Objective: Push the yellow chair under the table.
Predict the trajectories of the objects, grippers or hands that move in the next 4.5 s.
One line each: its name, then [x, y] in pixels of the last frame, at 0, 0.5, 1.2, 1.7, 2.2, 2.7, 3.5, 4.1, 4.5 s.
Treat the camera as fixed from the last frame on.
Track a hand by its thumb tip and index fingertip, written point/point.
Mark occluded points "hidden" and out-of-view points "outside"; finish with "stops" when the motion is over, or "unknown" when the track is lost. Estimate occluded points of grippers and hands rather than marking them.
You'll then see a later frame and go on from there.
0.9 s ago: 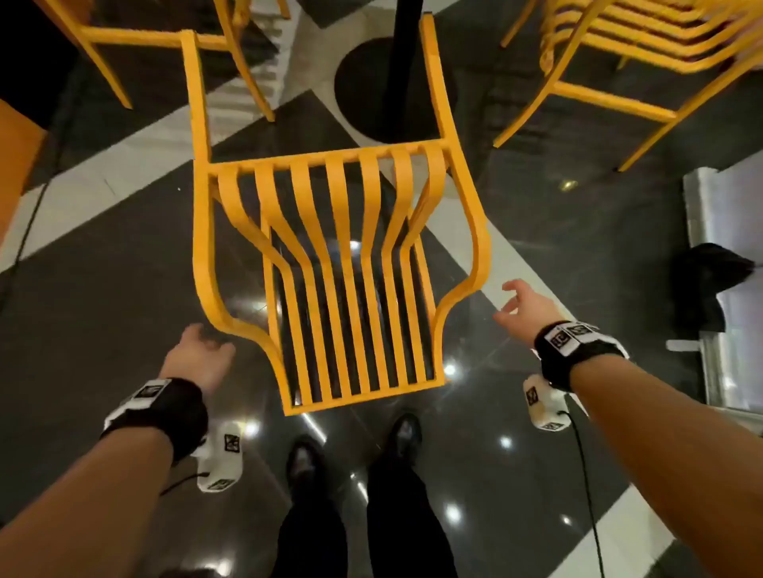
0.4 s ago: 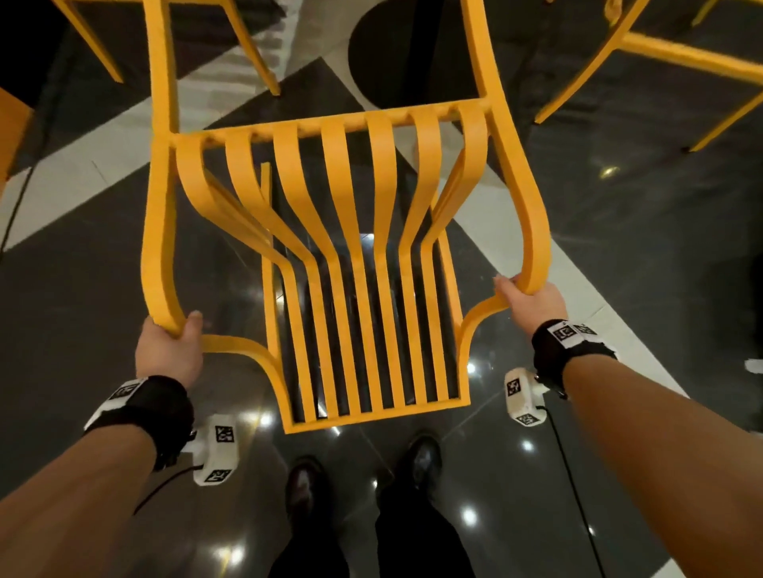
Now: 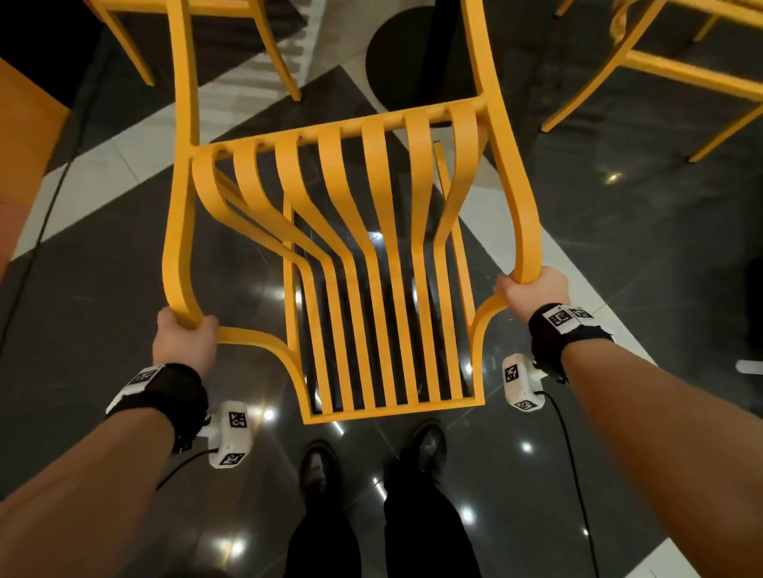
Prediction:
yellow slatted armchair: [366, 250] [374, 285] [414, 284] [409, 278] [408, 250] [404, 219] [433, 82] [435, 62] [439, 46]
left hand: [208, 315]/[194, 319] [150, 263]/[140, 249] [393, 551]/[405, 460] [322, 523]/[395, 460] [304, 510]/[390, 427] [279, 415]/[379, 362] [325, 12]/[345, 14] outside outside
right hand: [499, 281]/[506, 294] [563, 293]/[576, 299] [687, 191]/[650, 195] [679, 155]/[658, 162] [559, 340]/[607, 287] [486, 458]/[472, 390] [588, 67]/[586, 70] [687, 11]/[686, 16] outside

